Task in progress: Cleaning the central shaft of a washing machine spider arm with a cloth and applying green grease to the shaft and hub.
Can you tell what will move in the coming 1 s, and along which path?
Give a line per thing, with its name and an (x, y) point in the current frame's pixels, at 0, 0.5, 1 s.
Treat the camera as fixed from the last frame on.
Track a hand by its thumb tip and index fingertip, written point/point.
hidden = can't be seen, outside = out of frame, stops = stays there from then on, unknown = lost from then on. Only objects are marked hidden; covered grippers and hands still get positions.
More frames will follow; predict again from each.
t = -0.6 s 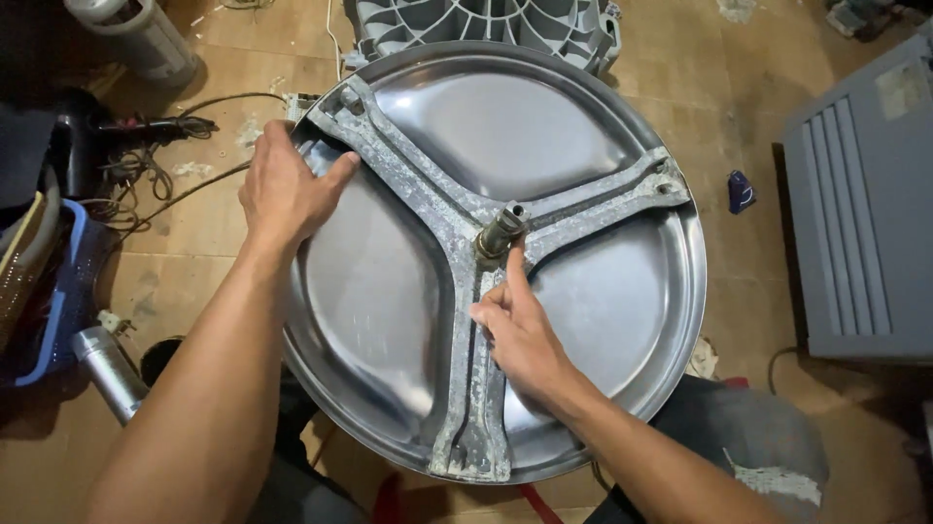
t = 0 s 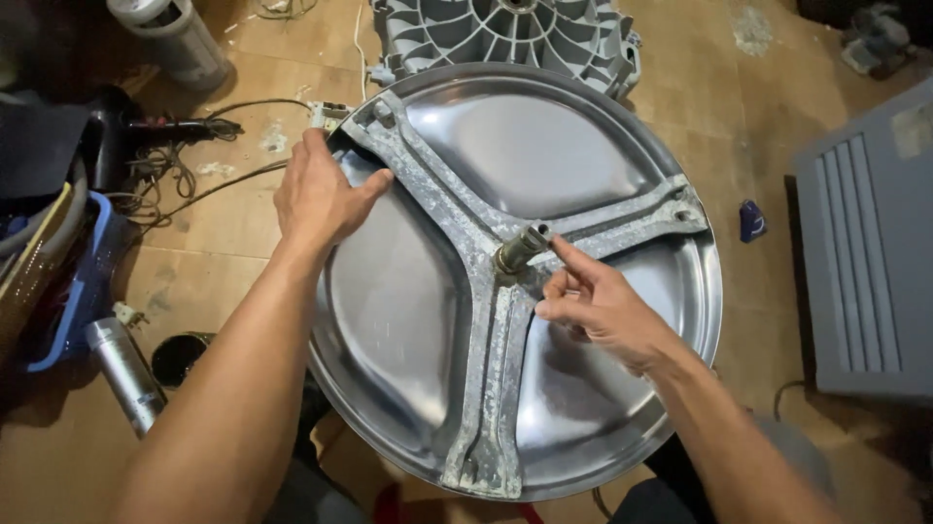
right hand: (535, 310)/(544, 233) (544, 305)/(543, 278) (582, 277)/(525, 208)

